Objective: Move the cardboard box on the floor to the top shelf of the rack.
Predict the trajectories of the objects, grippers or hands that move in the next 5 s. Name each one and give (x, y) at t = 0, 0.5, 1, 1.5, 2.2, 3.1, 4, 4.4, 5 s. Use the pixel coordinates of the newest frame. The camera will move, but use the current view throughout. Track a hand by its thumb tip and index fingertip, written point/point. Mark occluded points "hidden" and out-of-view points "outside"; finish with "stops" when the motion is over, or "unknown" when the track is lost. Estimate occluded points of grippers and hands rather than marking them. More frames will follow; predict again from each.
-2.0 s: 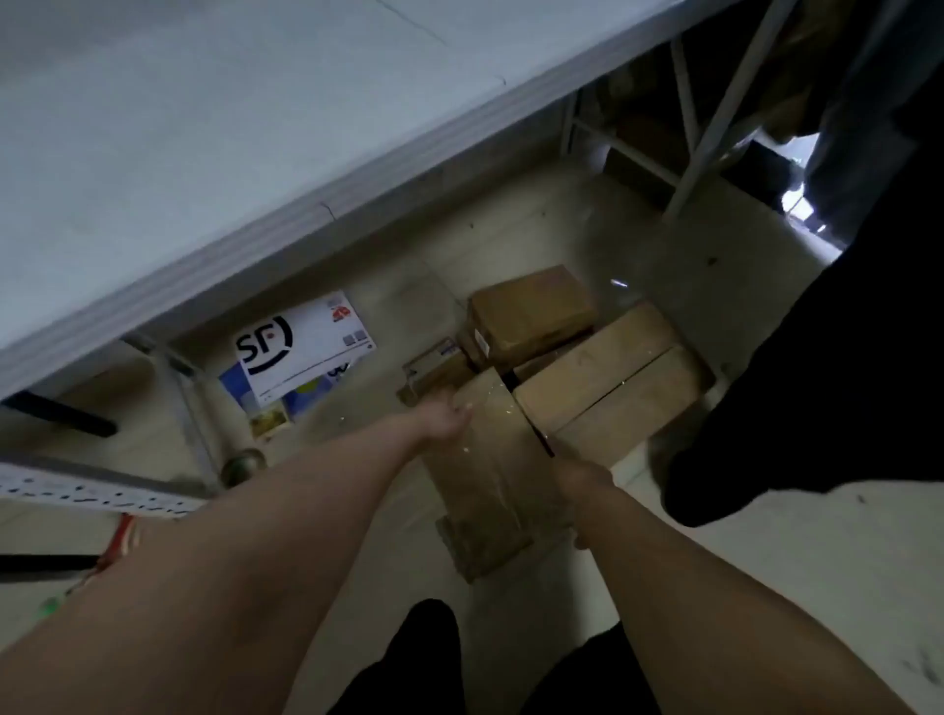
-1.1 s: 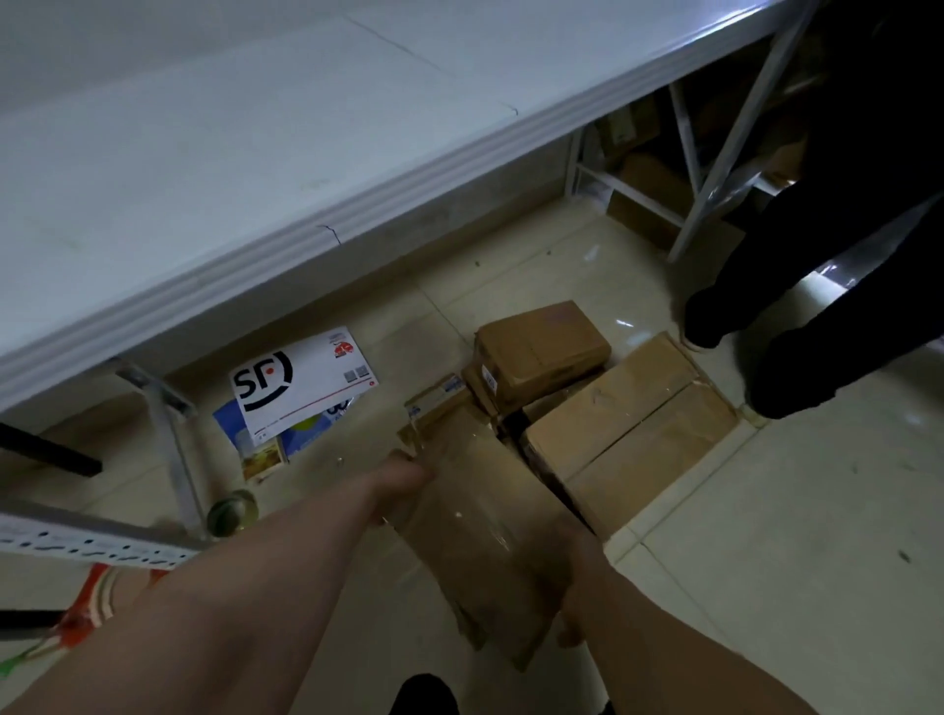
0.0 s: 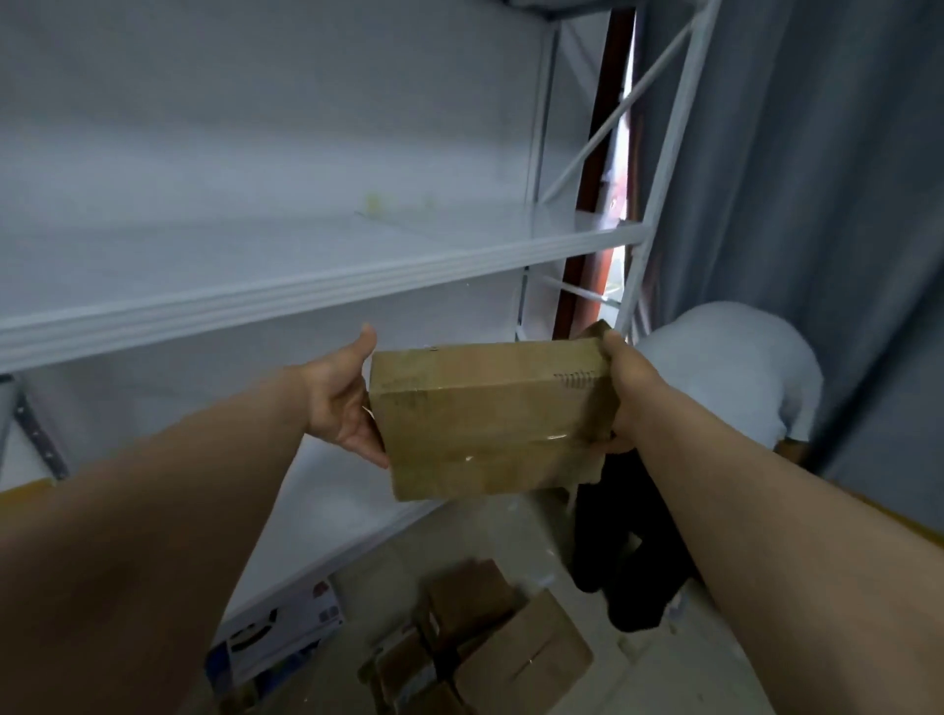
flat cardboard box wrapped in glossy tape: (494, 417) (493, 278) (492, 241) (410, 281) (429, 79) outside outside outside outside
left hand: (370, 325)/(410, 404) (380, 254)/(403, 252) (394, 237)/(403, 194) (413, 221)/(442, 140) (332, 195)/(309, 181) outside outside outside outside
right hand: (597, 327)/(581, 365) (592, 249)/(573, 263) (573, 248)/(607, 188) (440, 237)/(450, 120) (523, 153)/(516, 147) (476, 36)/(491, 44) outside outside outside

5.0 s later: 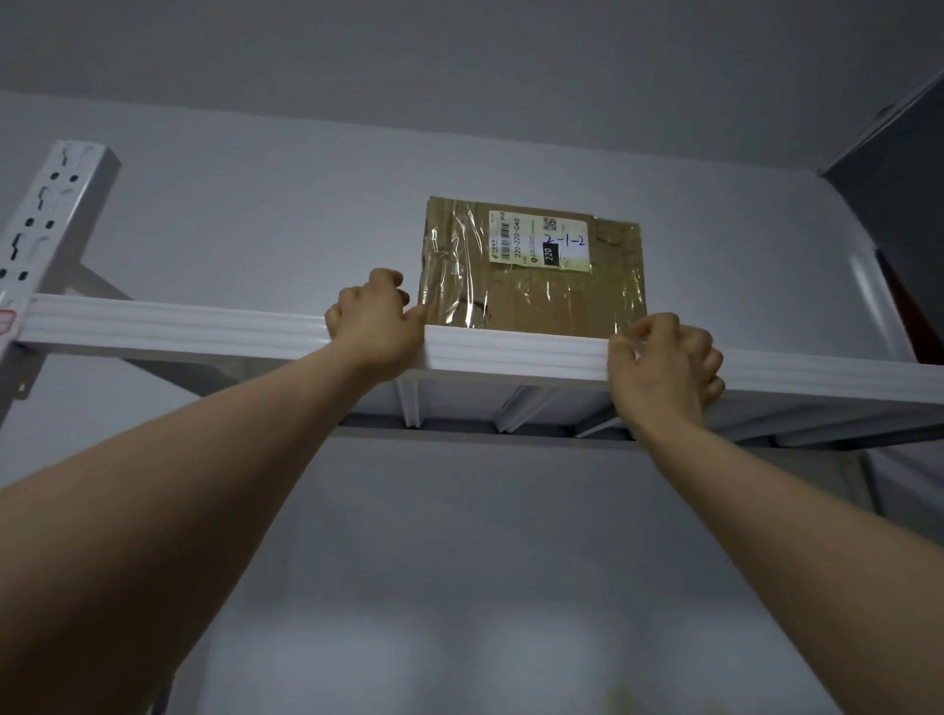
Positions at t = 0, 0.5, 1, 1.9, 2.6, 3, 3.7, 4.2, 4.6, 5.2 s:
left hand: (418, 302)/(394, 275) (504, 534)/(520, 496) outside unknown
right hand: (622, 336)/(635, 333) (544, 563)/(545, 578) outside unknown

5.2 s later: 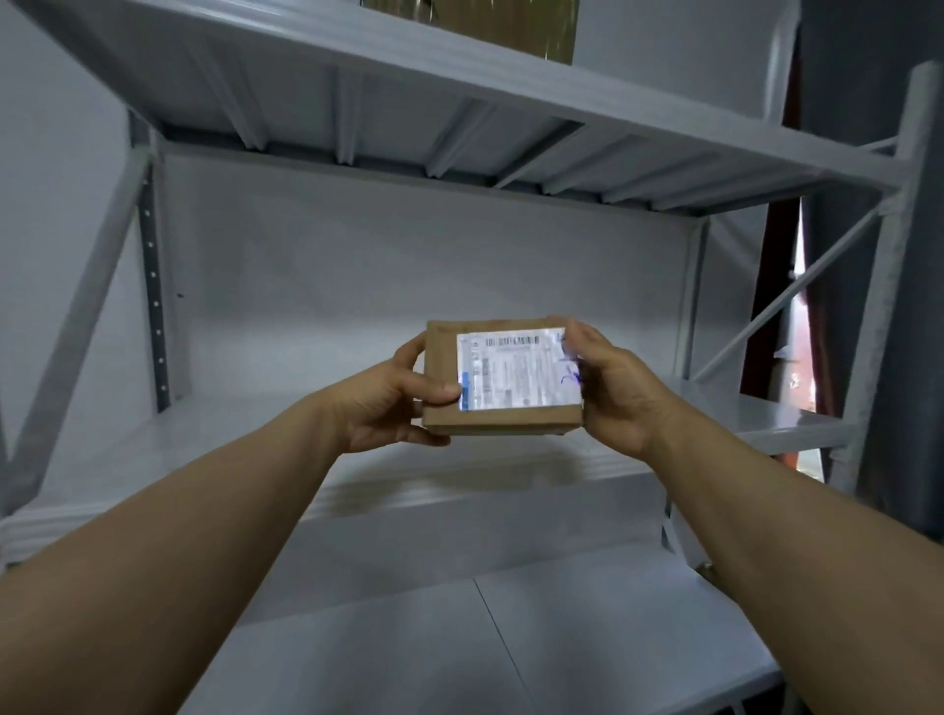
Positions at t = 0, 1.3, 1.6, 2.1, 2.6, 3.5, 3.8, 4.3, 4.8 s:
small cardboard box with blue-white label: (503, 377) (643, 195) (668, 132) (769, 66) (855, 68) (830, 85) (830, 89) (809, 95) (801, 96)
left hand: (462, 406)/(464, 347) (613, 230)/(589, 215) (647, 167)/(606, 163) (736, 100)/(707, 90) (765, 123)/(774, 87) (743, 155)/(758, 106) (737, 160)/(759, 105) (733, 165)/(759, 105) (729, 166)/(760, 105)
right hand: (556, 332)/(542, 329) (664, 222)/(678, 222) (636, 198)/(716, 155) (714, 126)/(814, 85) (802, 116)/(881, 67) (792, 124)/(848, 90) (786, 130)/(826, 100) (787, 129)/(808, 121) (783, 126)/(795, 125)

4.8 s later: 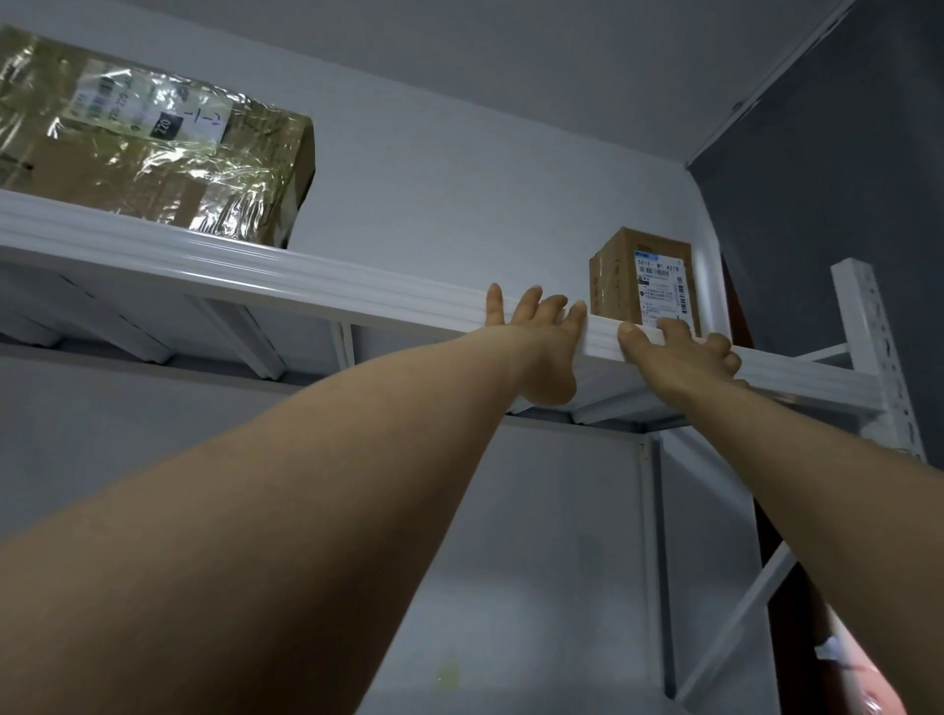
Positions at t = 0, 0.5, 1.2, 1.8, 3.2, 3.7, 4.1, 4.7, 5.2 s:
left hand: (542, 373)/(577, 294) (500, 430)/(534, 332) outside unknown
right hand: (629, 321)/(662, 322) (567, 313)/(579, 334) outside unknown

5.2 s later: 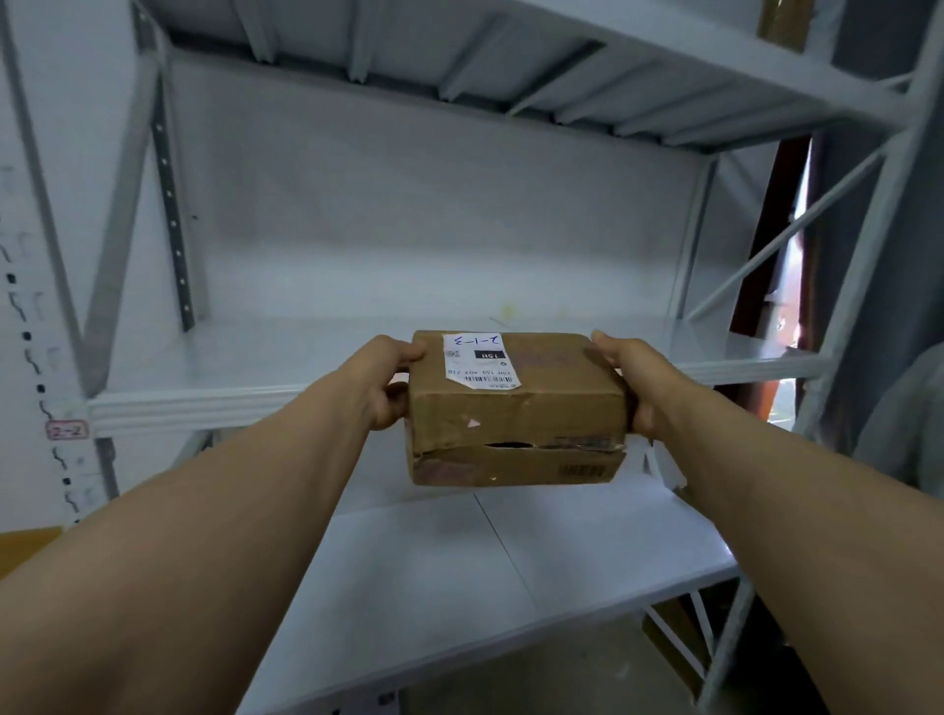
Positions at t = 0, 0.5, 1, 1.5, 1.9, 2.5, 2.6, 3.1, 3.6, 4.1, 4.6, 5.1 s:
cardboard box with purple characters: (516, 407) (454, 330) (407, 391) (504, 253) (588, 181) (663, 41) (663, 12) outside outside outside outside outside
left hand: (426, 352)/(429, 364) (391, 301)/(389, 263) (391, 290)/(446, 271) (467, 259)/(456, 269) (519, 161)/(503, 158) (595, 5)/outside outside outside outside outside (620, 16)/outside (622, 31)/outside
right hand: (591, 332)/(577, 361) (532, 314)/(543, 312) (421, 312)/(413, 282) (563, 212)/(551, 235) (645, 150)/(629, 191) (733, 48)/(706, 86) (732, 27)/(718, 66) outside outside outside outside (721, 10)/(722, 11)

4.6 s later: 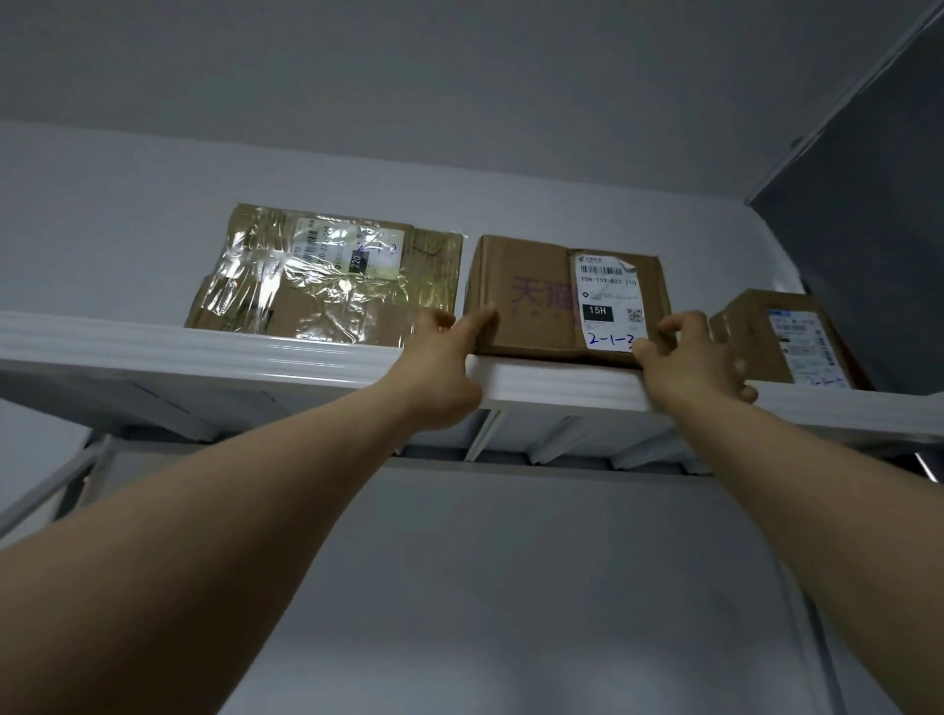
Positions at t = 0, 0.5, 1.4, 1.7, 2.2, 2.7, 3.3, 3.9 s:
cardboard box with purple characters: (568, 301) (549, 316) (526, 333) hidden hidden hidden hidden hidden
left hand: (460, 380)/(491, 307) (470, 394)/(470, 348) (463, 589)/(471, 547) outside unknown
right hand: (639, 339)/(659, 333) (622, 353)/(631, 352) (544, 542)/(538, 576) outside unknown

